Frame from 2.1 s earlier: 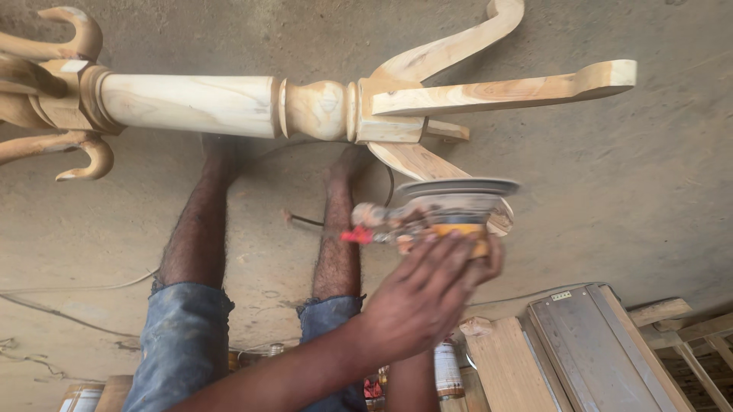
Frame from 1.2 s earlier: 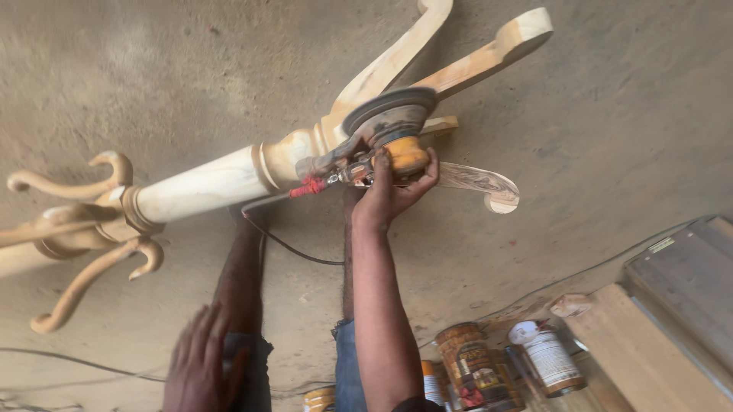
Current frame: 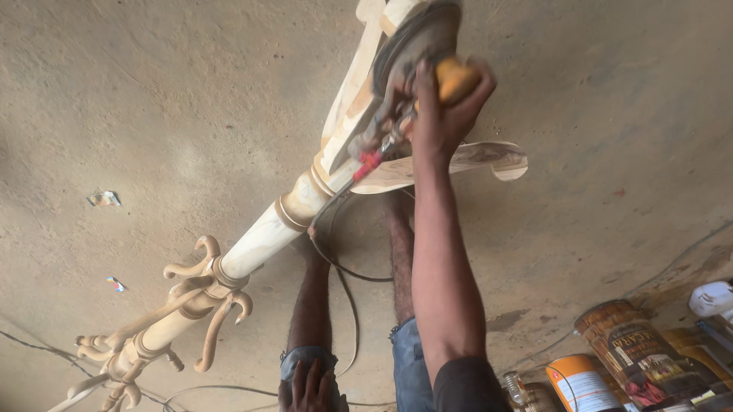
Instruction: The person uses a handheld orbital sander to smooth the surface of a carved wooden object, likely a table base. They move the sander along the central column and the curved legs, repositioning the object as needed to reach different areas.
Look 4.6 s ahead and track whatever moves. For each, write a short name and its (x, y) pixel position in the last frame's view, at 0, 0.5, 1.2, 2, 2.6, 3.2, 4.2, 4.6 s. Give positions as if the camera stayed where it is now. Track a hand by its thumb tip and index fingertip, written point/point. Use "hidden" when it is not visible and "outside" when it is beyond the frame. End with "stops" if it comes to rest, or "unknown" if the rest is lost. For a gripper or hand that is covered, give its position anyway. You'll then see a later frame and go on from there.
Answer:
orange orbital sander: (433, 69) (400, 88) (415, 52) (511, 91) (361, 145) (400, 114) (383, 119) (344, 155)
left hand: (337, 398)/(326, 366) (340, 392)/(328, 357) (355, 393)/(338, 360) (360, 382)/(346, 356) (359, 394)/(344, 365) (352, 396)/(335, 364) (354, 390)/(338, 361) (351, 390)/(334, 359)
right hand: (427, 75)/(473, 62) (382, 96)/(435, 80) (395, 60)/(450, 32) (531, 78)/(528, 58) (359, 154)/(401, 146) (405, 113)/(436, 115) (376, 129)/(425, 116) (331, 170)/(382, 153)

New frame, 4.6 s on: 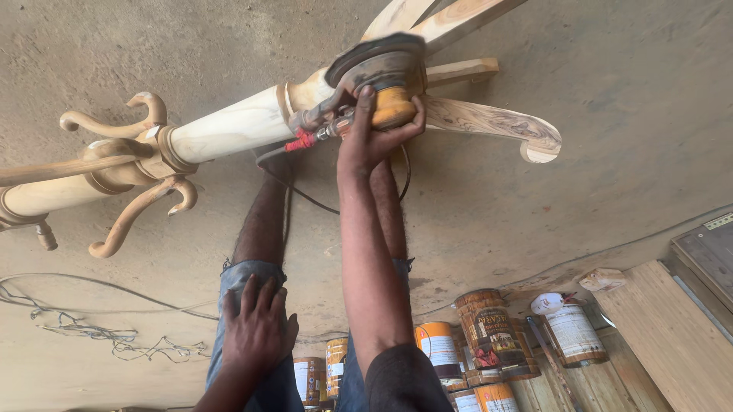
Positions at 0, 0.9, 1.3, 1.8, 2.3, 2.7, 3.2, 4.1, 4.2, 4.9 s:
orange orbital sander: (384, 82) outside (461, 59) (385, 83) (538, 30) outside (428, 64) outside outside outside
left hand: (293, 316)/(279, 285) (299, 315)/(285, 284) (299, 318)/(286, 288) (300, 317)/(287, 288) (305, 319)/(293, 289) (302, 316)/(291, 286) (301, 320)/(290, 289) (327, 309)/(312, 284) (330, 307)/(315, 286) (332, 299)/(317, 275)
right hand: (369, 93)/(418, 97) outside (463, 63)/(499, 69) (368, 91)/(422, 92) (550, 31)/(588, 36) outside (413, 74)/(467, 75) outside outside outside

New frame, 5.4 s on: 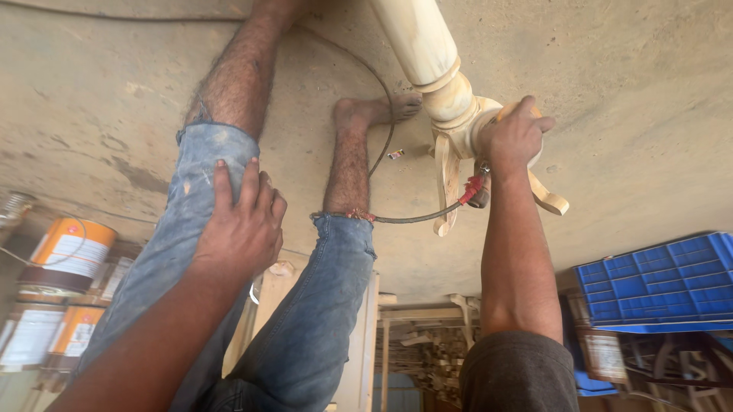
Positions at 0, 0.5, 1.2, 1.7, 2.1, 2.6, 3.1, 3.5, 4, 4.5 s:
orange orbital sander: (506, 128) (514, 137) (440, 107) (429, 101) (388, 163) (487, 168) (480, 140) (488, 166) (456, 133) (477, 151)
left hand: (274, 226)/(268, 189) (272, 225)/(268, 188) (232, 234)/(231, 190) (207, 218)/(209, 176) (223, 216)/(225, 173) (249, 228)/(244, 186) (253, 233)/(247, 191) (247, 230)/(242, 188) (245, 227)/(242, 186) (239, 225)/(236, 185)
right hand: (496, 127)/(529, 105) (513, 136)/(552, 116) (438, 114)/(480, 105) (421, 102)/(457, 93) (376, 172)/(421, 160) (475, 162)/(509, 144) (461, 134)/(484, 110) (484, 172)/(525, 149) (443, 124)/(474, 96) (471, 149)/(514, 131)

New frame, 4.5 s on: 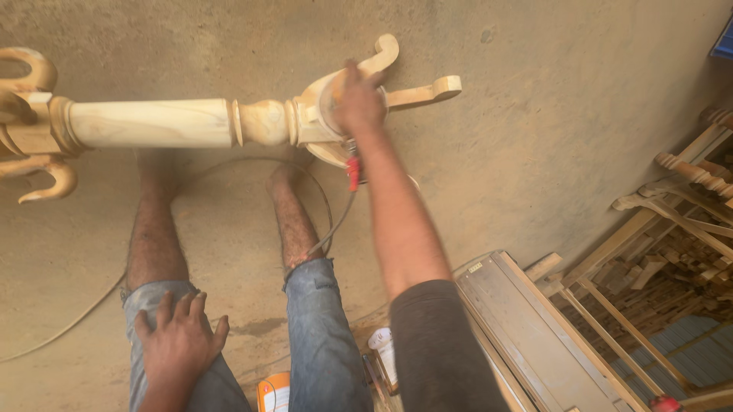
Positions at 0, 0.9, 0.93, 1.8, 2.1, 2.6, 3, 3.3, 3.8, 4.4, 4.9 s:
orange orbital sander: (347, 101) (303, 107) (311, 105) (357, 98) (364, 94) (379, 87) (389, 85) (345, 100) (364, 96) (378, 88) (343, 84)
right hand: (341, 105)/(353, 55) (303, 115)/(314, 67) (307, 115)/(315, 66) (350, 101)/(363, 53) (356, 97)/(375, 49) (384, 93)/(396, 44) (394, 97)/(404, 47) (346, 113)/(352, 62) (355, 106)/(366, 54) (381, 101)/(385, 49) (348, 105)/(354, 52)

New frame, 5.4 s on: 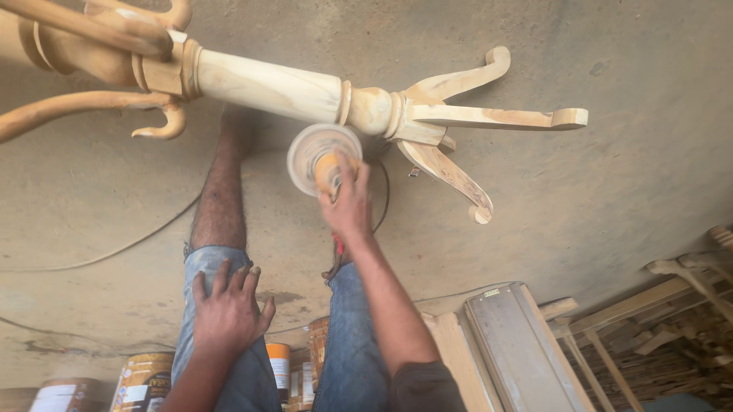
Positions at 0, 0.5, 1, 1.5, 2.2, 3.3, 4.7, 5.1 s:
orange orbital sander: (326, 162) (349, 176) (384, 165) (398, 194) (445, 161) (529, 152) (429, 133) (480, 163)
carved wooden coat stand: (270, 87) (270, 87) (270, 87) (270, 87) (281, 117) (279, 107) (296, 93) (261, 88)
left hand: (270, 300)/(254, 265) (257, 302)/(244, 266) (258, 305)/(243, 270) (255, 301)/(244, 262) (231, 155)/(232, 102) (250, 87)/(277, 62) (260, 98)/(286, 64) (266, 102)/(295, 67)
right hand: (324, 194)/(341, 151) (334, 194)/(377, 157) (366, 184)/(415, 158) (388, 208)/(433, 192) (437, 179)/(445, 168) (518, 155)/(544, 176) (419, 136)/(441, 144) (475, 171)/(514, 166)

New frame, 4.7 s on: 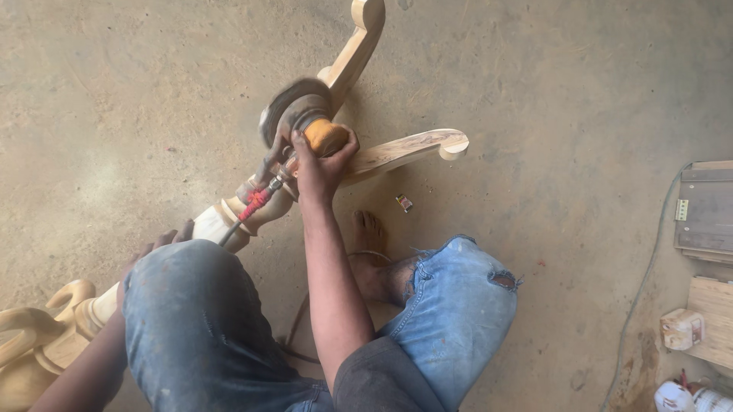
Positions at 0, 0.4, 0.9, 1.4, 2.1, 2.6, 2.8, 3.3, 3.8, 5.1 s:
orange orbital sander: (309, 126) (379, 93) (378, 124) (349, 164) (367, 156) (381, 128) (392, 128) (395, 136) (375, 143) (472, 109)
carved wooden coat stand: (206, 229) (168, 251) (164, 259) (170, 257) (168, 256) (163, 256) (165, 260) (163, 257) (169, 253) (174, 255)
left hand: (198, 267)/(187, 223) (200, 264)/(191, 216) (226, 250)/(201, 208) (229, 253)/(204, 208) (232, 254)/(206, 205) (232, 256)/(204, 205) (230, 262)/(203, 207) (229, 263)/(207, 205) (232, 261)/(206, 203) (233, 274)/(202, 220)
right hand: (297, 133)/(339, 125) (379, 99)/(406, 59) (376, 123)/(387, 82) (349, 159)/(367, 111) (371, 153)/(382, 106) (384, 128)/(396, 81) (396, 127)/(409, 79) (396, 138)/(402, 91) (380, 142)/(382, 97) (468, 113)/(495, 69)

